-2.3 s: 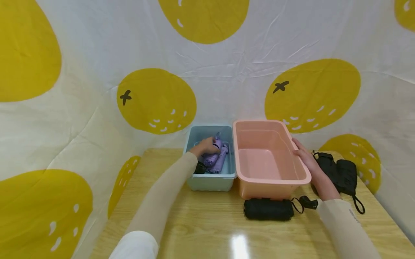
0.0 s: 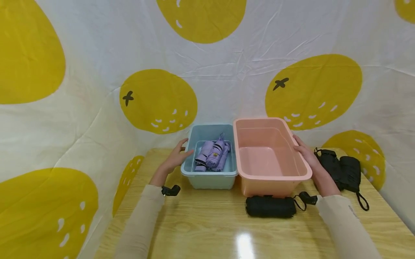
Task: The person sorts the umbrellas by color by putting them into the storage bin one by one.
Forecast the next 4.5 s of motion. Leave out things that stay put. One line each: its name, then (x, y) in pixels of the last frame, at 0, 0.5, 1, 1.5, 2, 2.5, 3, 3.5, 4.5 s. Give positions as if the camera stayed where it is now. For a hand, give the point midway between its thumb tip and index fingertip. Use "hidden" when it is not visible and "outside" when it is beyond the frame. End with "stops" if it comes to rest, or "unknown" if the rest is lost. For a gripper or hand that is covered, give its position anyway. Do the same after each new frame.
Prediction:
pair of black folded umbrellas: (329, 166) (329, 166) (329, 166) (329, 166) (329, 166) (324, 171) (324, 170) (322, 170) (320, 170)
right hand: (296, 139) (296, 139) (303, 149) (318, 168) (323, 168) (325, 164) (328, 163) (324, 163) (324, 164)

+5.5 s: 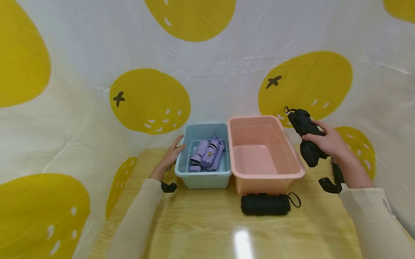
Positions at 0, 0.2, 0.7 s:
pair of black folded umbrellas: (308, 136) (298, 129) hidden
right hand: (309, 126) (298, 118) unknown

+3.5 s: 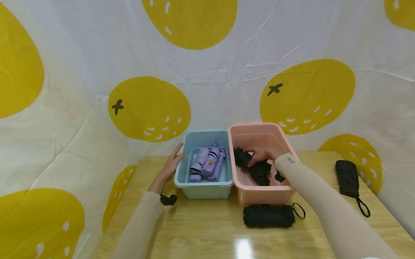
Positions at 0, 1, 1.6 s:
right hand: (246, 159) (249, 138) unknown

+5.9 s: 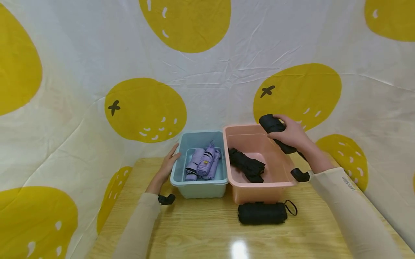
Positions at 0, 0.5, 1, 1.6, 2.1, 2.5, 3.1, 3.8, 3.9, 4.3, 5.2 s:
black folded umbrella: (278, 134) (260, 134) (255, 140) (254, 148) (252, 155) (253, 156) stops
right hand: (271, 124) (253, 127) (246, 136) (244, 147) (245, 151) (246, 150) (236, 135) (236, 149) (238, 156) (240, 178) (242, 223)

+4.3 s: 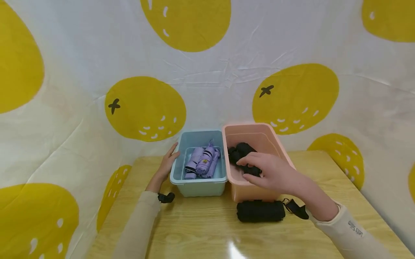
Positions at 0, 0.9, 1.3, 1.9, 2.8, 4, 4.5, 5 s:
black folded umbrella: (261, 212) (260, 211) (261, 211) (276, 218) (315, 196) (322, 170) (320, 145) (293, 131)
right hand: (240, 175) (241, 220) (245, 220) (265, 219) (306, 191) (319, 159) (316, 133) (288, 120)

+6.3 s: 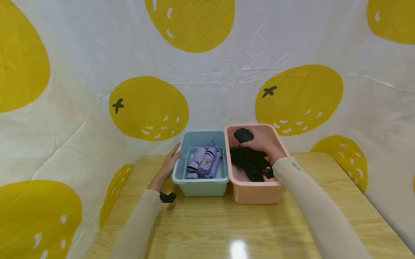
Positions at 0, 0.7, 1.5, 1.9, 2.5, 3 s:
black folded umbrella: (253, 143) (245, 149) (239, 154) (238, 162) stops
right hand: (241, 138) (234, 143) (234, 148) (234, 152) (234, 152) unknown

